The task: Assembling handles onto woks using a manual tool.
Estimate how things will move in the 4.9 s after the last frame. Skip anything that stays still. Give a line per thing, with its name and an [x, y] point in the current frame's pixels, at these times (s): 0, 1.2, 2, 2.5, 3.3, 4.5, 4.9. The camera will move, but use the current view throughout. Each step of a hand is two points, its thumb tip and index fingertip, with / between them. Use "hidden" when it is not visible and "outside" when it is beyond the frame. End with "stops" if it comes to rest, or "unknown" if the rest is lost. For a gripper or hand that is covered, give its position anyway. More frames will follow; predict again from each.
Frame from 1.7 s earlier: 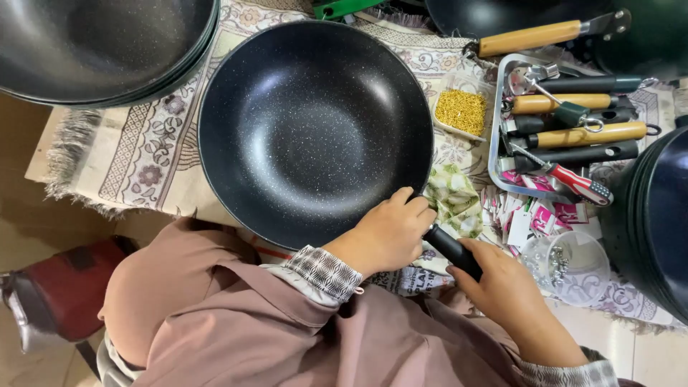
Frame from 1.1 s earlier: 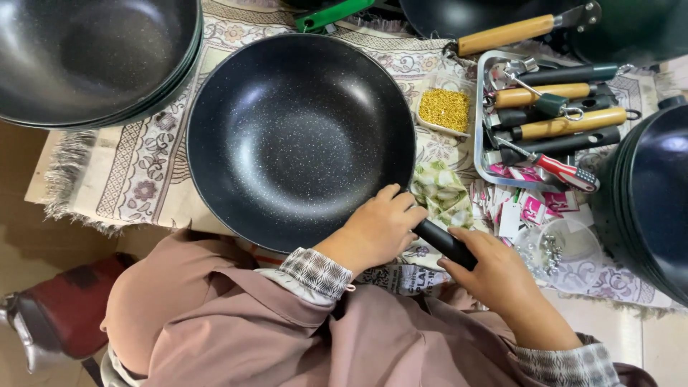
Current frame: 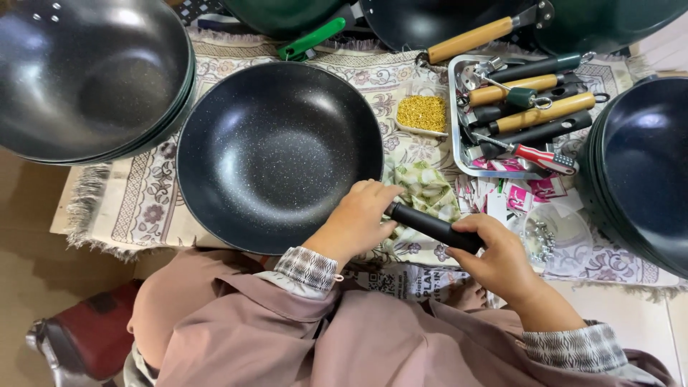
black speckled wok: [279, 158] [274, 161] [271, 161] [271, 159] [267, 159] stops
black wok handle grip: [433, 227] [435, 219] [432, 218] [434, 215] [432, 212] [425, 210] [425, 210]
left hand: [392, 225]/[399, 190] [385, 218]/[399, 176] [375, 212]/[389, 173] [381, 211]/[388, 184] [381, 217]/[387, 179] [448, 212]/[454, 205] [449, 213]/[455, 204]
right hand: [448, 249]/[453, 226] [450, 239]/[462, 217] [464, 244]/[480, 219] [467, 241]/[482, 217] [461, 237]/[470, 204] [452, 239]/[469, 202] [454, 238]/[469, 206]

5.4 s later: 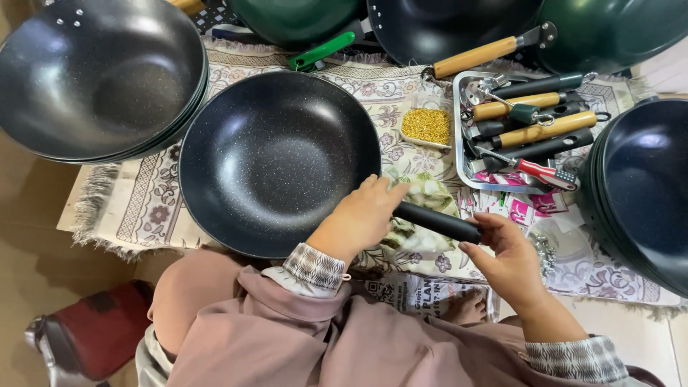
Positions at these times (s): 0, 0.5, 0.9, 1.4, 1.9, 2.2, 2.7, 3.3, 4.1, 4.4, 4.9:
left hand: [384, 222]/[403, 188] [383, 218]/[404, 187] [382, 210]/[399, 186] [383, 212]/[394, 193] [382, 214]/[392, 198] [384, 215]/[389, 200] [388, 217]/[391, 203] [410, 237]/[422, 198] [468, 234]/[482, 222] stops
right hand: [461, 249]/[478, 214] [468, 254]/[473, 219] [467, 253]/[471, 219] [468, 252]/[469, 218] [464, 252]/[466, 220] [465, 252]/[468, 220] [467, 252]/[468, 218] [464, 253]/[468, 216] [462, 252]/[471, 208] [465, 260]/[477, 213] [463, 252]/[469, 227]

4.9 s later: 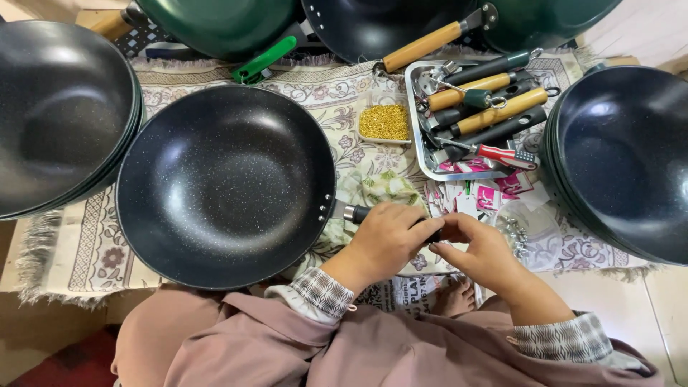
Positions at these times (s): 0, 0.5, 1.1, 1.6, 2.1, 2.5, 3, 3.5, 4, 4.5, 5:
green end cap with metal rod and hanging loop: [477, 98] [477, 98] [477, 98] [477, 98] [477, 98] [477, 98] [477, 98] [477, 98] [477, 98] [475, 99] [529, 152]
left hand: [436, 233]/[441, 218] [431, 228]/[442, 213] [414, 231]/[425, 206] [334, 220]/[342, 197] [346, 221]/[355, 198] [348, 219]/[355, 202] [405, 245]/[418, 215] [430, 232]/[436, 222] [422, 234]/[432, 223] [420, 234]/[425, 225] [421, 232]/[425, 225]
right hand: [434, 249]/[436, 223] [433, 250]/[435, 221] [432, 245]/[438, 216] [432, 243]/[437, 212] [431, 240]/[436, 215] [431, 240]/[436, 215] [427, 245]/[432, 220] [430, 268]/[429, 227] [481, 134]/[489, 124] [481, 110]/[486, 95] [523, 166]/[540, 137]

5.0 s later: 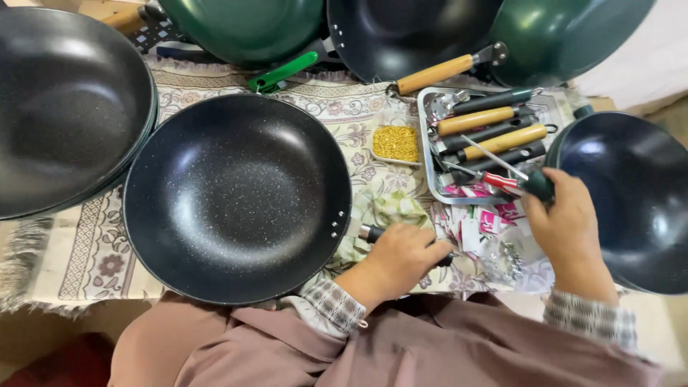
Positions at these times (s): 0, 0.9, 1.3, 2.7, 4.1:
green end cap with metal rod and hanging loop: [539, 185] [573, 296] [551, 292] [473, 267] [482, 266]
right hand: [530, 197]/[547, 172] [562, 316]/[572, 282] [543, 312]/[552, 278] [469, 283]/[474, 253] [478, 283]/[483, 253]

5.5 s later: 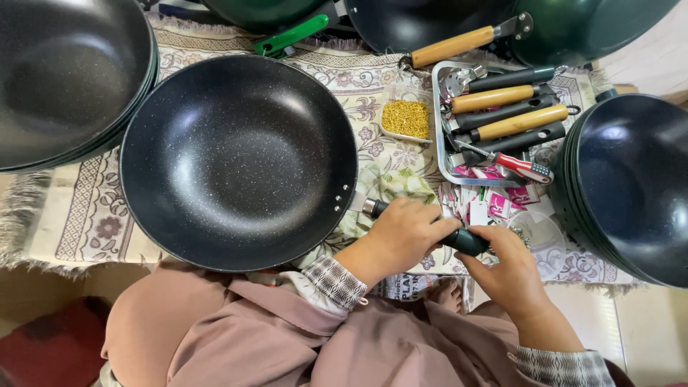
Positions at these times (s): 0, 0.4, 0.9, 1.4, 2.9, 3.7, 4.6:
black speckled wok: [239, 163] [240, 164] [237, 163] [238, 164] [238, 164] [249, 162] [258, 163]
left hand: [438, 242]/[454, 223] [437, 242]/[452, 220] [457, 240]/[465, 221] [448, 244]/[459, 221] [452, 247]/[466, 220] [449, 247]/[464, 222] [464, 247]/[468, 220]
right hand: [459, 250]/[469, 227] [461, 254]/[464, 226] [457, 257]/[470, 231] [480, 264]/[487, 238] [461, 259]/[468, 231] [492, 255]/[496, 244] [490, 259]/[492, 251]

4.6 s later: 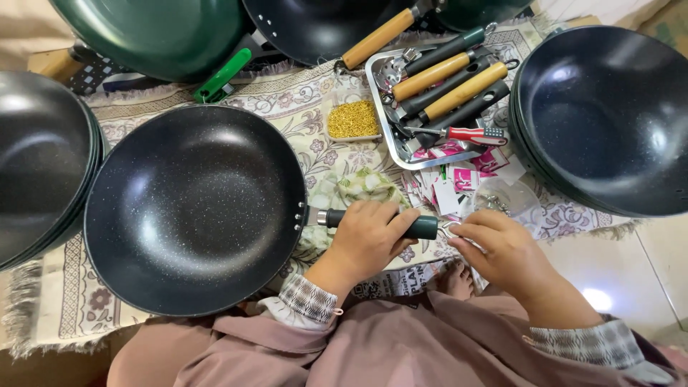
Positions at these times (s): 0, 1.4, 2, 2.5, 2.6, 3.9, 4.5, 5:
right hand: [454, 238]/[454, 229] [455, 238]/[457, 221] [459, 244]/[462, 219] [455, 224]/[450, 212] [452, 242]/[452, 217] [451, 221]/[446, 228] [449, 213]/[446, 238] [455, 231]/[457, 211]

